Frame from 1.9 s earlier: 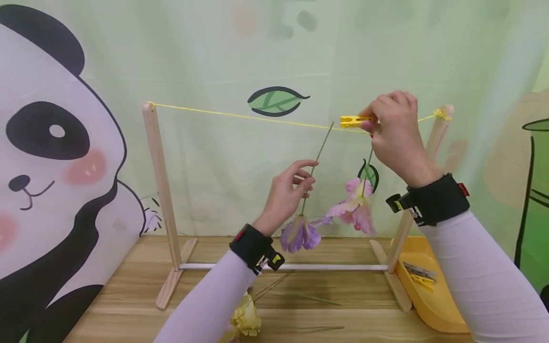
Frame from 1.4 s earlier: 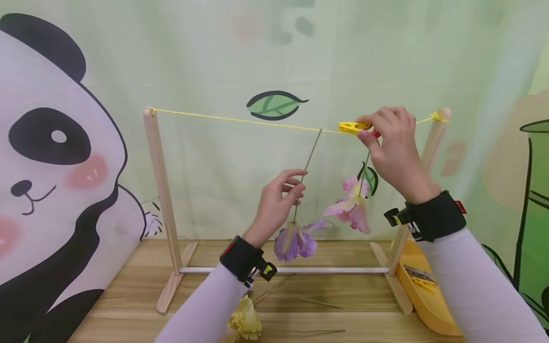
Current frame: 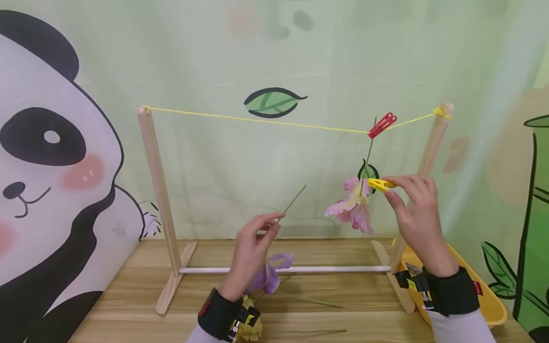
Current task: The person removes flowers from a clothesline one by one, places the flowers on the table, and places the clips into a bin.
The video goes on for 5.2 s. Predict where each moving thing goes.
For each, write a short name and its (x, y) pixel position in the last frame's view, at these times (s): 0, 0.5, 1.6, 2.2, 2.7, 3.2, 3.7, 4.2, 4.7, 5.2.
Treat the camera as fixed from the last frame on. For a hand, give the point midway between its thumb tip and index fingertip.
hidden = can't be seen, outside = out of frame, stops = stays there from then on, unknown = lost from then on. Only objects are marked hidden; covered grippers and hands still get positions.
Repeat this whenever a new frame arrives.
purple flower: (269, 273) (268, 273) (206, 276) (212, 295) stops
yellow clothespin: (380, 184) (390, 195) (448, 201) (439, 234) (432, 259) (417, 260) stops
left hand: (278, 217) (279, 223) (281, 255) (276, 281) (274, 283) (281, 282) (293, 266) (302, 244) (316, 200) (329, 174)
right hand: (372, 186) (386, 197) (439, 202) (427, 231) (420, 255) (419, 252) (404, 225) (378, 212) (384, 159) (373, 126)

